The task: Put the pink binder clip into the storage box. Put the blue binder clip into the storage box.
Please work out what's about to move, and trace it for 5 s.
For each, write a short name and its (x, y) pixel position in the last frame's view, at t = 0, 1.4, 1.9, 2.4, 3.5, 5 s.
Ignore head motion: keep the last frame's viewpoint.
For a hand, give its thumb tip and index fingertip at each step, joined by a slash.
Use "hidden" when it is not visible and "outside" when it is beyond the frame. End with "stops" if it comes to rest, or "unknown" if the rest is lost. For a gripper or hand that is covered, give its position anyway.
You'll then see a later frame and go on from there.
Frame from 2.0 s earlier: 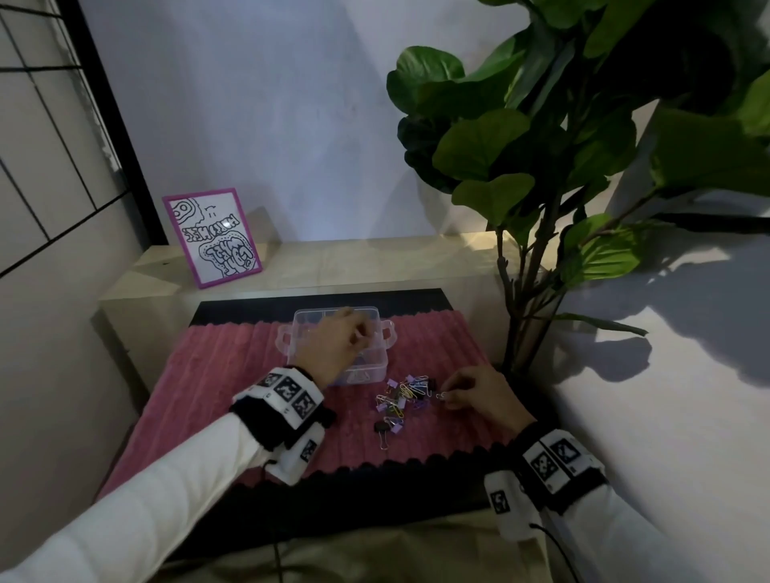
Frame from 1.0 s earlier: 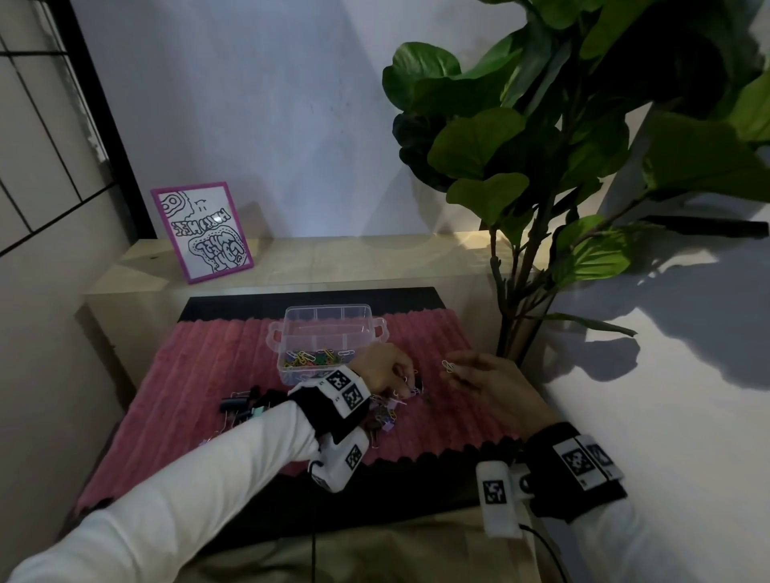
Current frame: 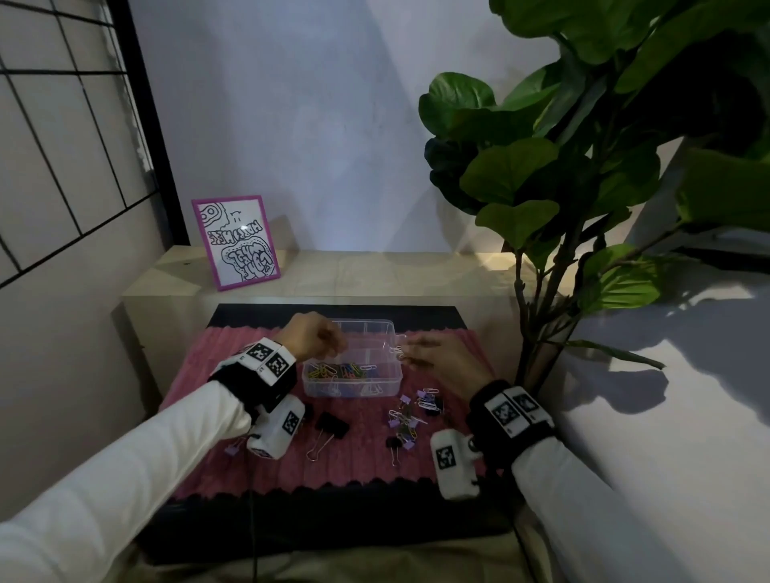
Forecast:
small black binder clip: hidden hidden (400, 351) (354, 352) (348, 343) hidden
left hand: (326, 347)/(342, 346) (428, 416)/(427, 391) (396, 366)/(400, 350) (348, 367)/(350, 352) (337, 348)/(340, 347) (400, 396)/(410, 404)
right hand: (405, 350)/(399, 347) (470, 414)/(462, 411) (434, 409)/(443, 410) (451, 400)/(447, 396) (402, 341)/(387, 345) (426, 417)/(425, 424)

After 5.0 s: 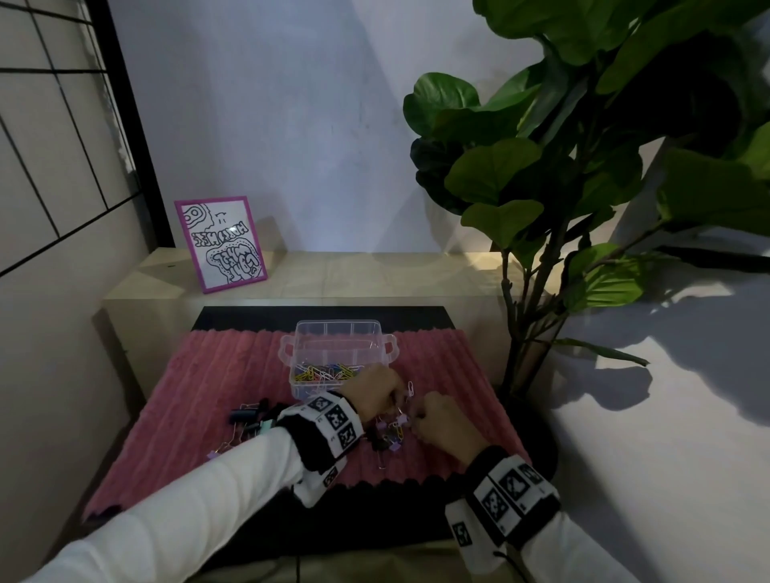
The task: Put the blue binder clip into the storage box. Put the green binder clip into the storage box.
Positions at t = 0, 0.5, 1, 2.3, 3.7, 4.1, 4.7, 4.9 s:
left hand: (387, 398)/(397, 405) (387, 407)/(395, 406) (368, 383)/(381, 377) (376, 405)/(379, 400) (383, 427)/(395, 420) (371, 432)/(375, 428) (372, 412)/(380, 409) (357, 384)/(374, 385)
right hand: (413, 419)/(413, 425) (389, 428)/(396, 429) (436, 403)/(432, 400) (392, 440)/(383, 422) (394, 362)/(379, 361) (411, 406)/(398, 404) (406, 416)/(400, 422) (448, 371)/(449, 368)

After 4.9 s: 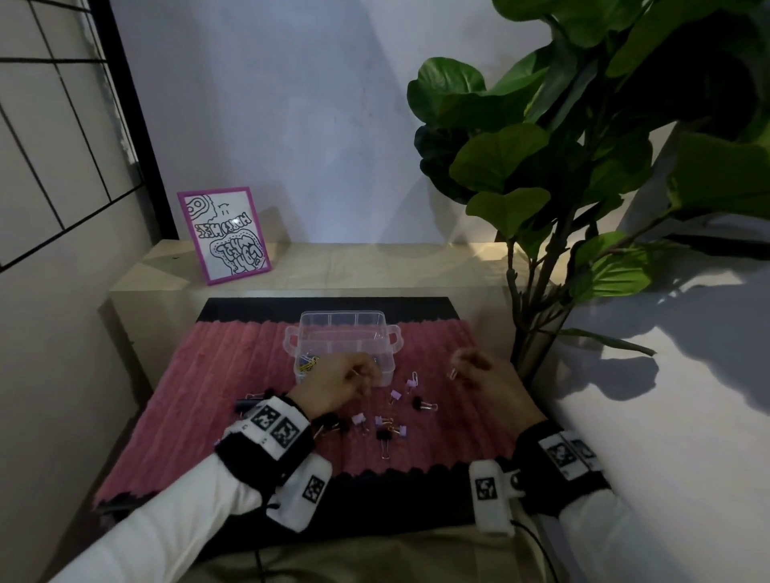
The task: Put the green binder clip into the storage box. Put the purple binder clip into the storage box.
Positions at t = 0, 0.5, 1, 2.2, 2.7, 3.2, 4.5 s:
wide black binder clip: (249, 405) (249, 405) (249, 405) (249, 405) (249, 405) (249, 405) (356, 386)
bunch of white paper clips: hidden hidden hidden (280, 440) (217, 457) (162, 472) (148, 474)
left hand: (362, 374)/(378, 375) (320, 378)/(337, 374) (336, 386)/(356, 384) (295, 417)/(321, 403) unknown
right hand: (452, 361)/(454, 358) (439, 368)/(436, 367) (330, 393)/(330, 397) (301, 409)/(295, 403) (286, 437)/(272, 406) (357, 415)/(358, 397) (347, 395)/(341, 389)

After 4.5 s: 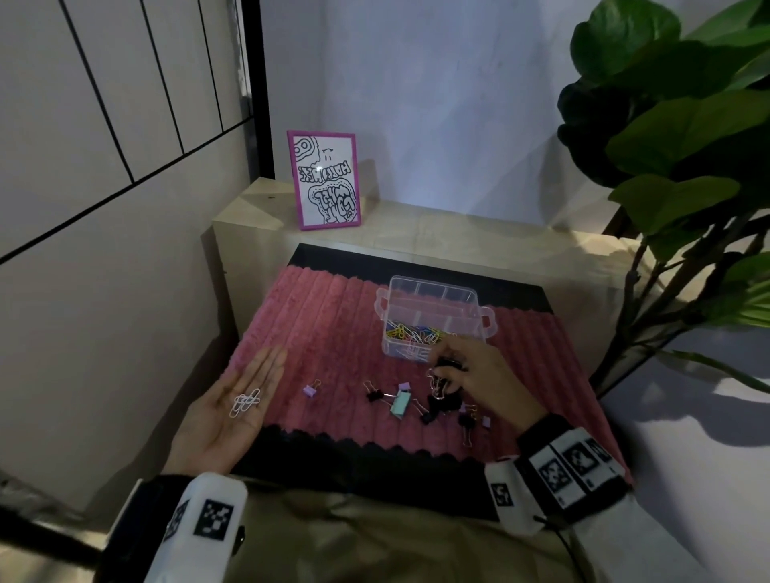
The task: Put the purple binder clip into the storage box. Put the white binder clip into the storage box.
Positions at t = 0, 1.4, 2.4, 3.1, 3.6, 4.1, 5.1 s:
large black binder clip: (440, 404) (440, 404) (440, 404) (511, 371) (547, 356) (482, 296) (468, 315)
medium black binder clip: hidden (474, 387) (474, 387) (474, 387) (474, 387) (476, 394) (403, 278)
bunch of white paper clips: (244, 403) (303, 397) (380, 310) (423, 311) (438, 339) hidden hidden
left hand: (253, 373)/(274, 356) (310, 369)/(334, 348) (401, 298)/(402, 313) (433, 308)/(439, 316) (413, 324)/(435, 320) (463, 389)/(474, 376) (387, 282)/(398, 273)
right hand: (436, 371)/(431, 365) (531, 397)/(536, 399) (452, 412)/(437, 384) (491, 384)/(488, 382) (529, 351)/(525, 349) (469, 297)/(471, 295) (420, 404)/(415, 384)

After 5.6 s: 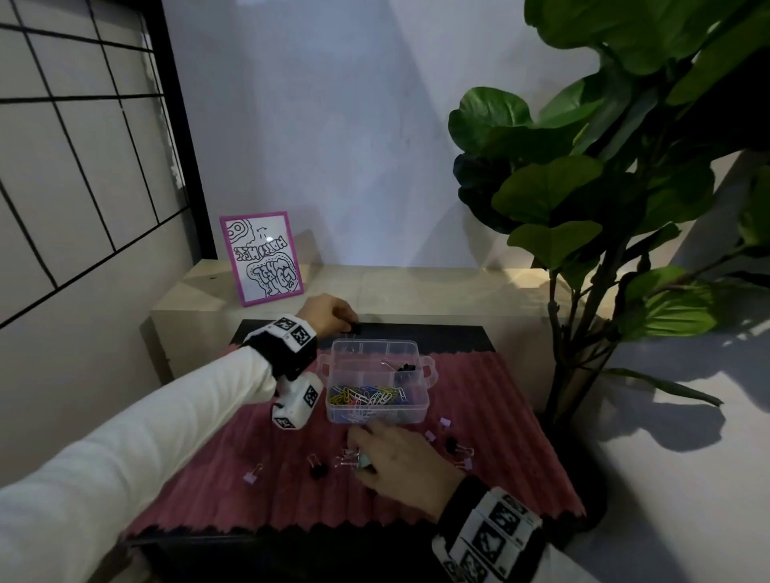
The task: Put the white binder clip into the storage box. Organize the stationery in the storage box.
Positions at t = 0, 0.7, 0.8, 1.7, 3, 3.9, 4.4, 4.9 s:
mint green binder clip: (362, 459) (421, 424) (423, 399) (371, 369) stops
medium black binder clip: (355, 328) (356, 366) stops
wide black binder clip: (366, 445) (366, 445) (366, 445) (377, 440) (370, 358) stops
small black binder clip: (318, 470) (318, 470) (318, 470) (318, 470) (318, 470) (318, 470) (320, 468) (304, 448)
left hand: (346, 328)/(355, 321) (284, 375)/(300, 367) (263, 401)/(279, 393) (373, 437)/(387, 426) (351, 340)/(359, 329) (268, 476)/(266, 462) (322, 470)/(322, 454) (298, 458)/(309, 447)
right hand: (357, 464)/(353, 435) (413, 420)/(415, 414) (417, 392)/(415, 390) (440, 380)/(434, 379) (464, 447)/(464, 446) (390, 351)/(385, 351) (454, 380)/(451, 384) (428, 437)/(417, 424)

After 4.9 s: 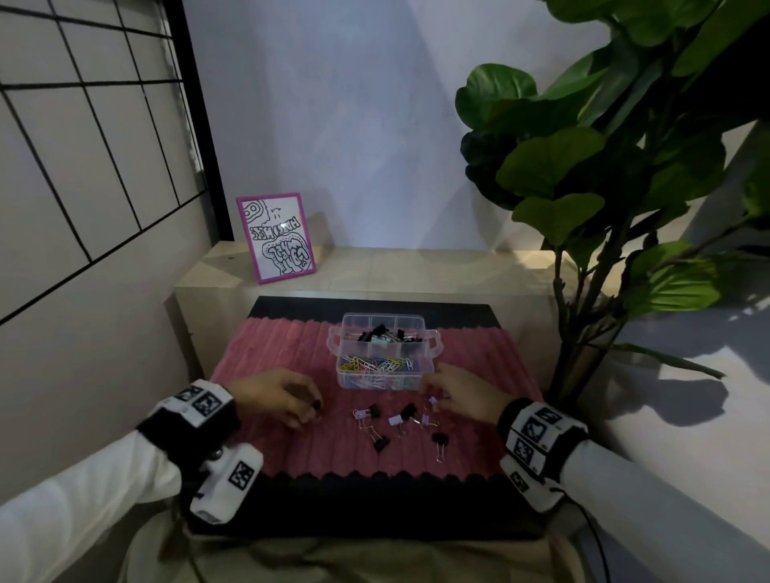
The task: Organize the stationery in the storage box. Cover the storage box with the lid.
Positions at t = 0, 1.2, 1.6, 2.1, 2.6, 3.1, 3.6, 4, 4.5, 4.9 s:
small black binder clip: (440, 439) (440, 439) (440, 439) (440, 439) (440, 439) hidden hidden hidden (497, 409) hidden
small black binder clip: (380, 444) (380, 444) (380, 444) (380, 444) (380, 444) (377, 443) (333, 355) (340, 316) (384, 329) hidden
left hand: (311, 415)/(321, 405) (330, 340)/(345, 335) (361, 399)/(381, 394) (370, 416)/(379, 404) (369, 416)/(385, 408) (371, 446)/(382, 431) (339, 361)/(346, 354) (342, 326)/(344, 320) (373, 332)/(381, 324) (342, 343)/(362, 344)
right hand: (432, 401)/(422, 390) (430, 327)/(430, 324) (396, 322)/(392, 312) (426, 387)/(423, 388) (428, 455)/(427, 430) (448, 416)/(445, 410) (423, 412)/(422, 408) (424, 415)/(432, 411) (489, 400)/(487, 397) (421, 337)/(412, 333)

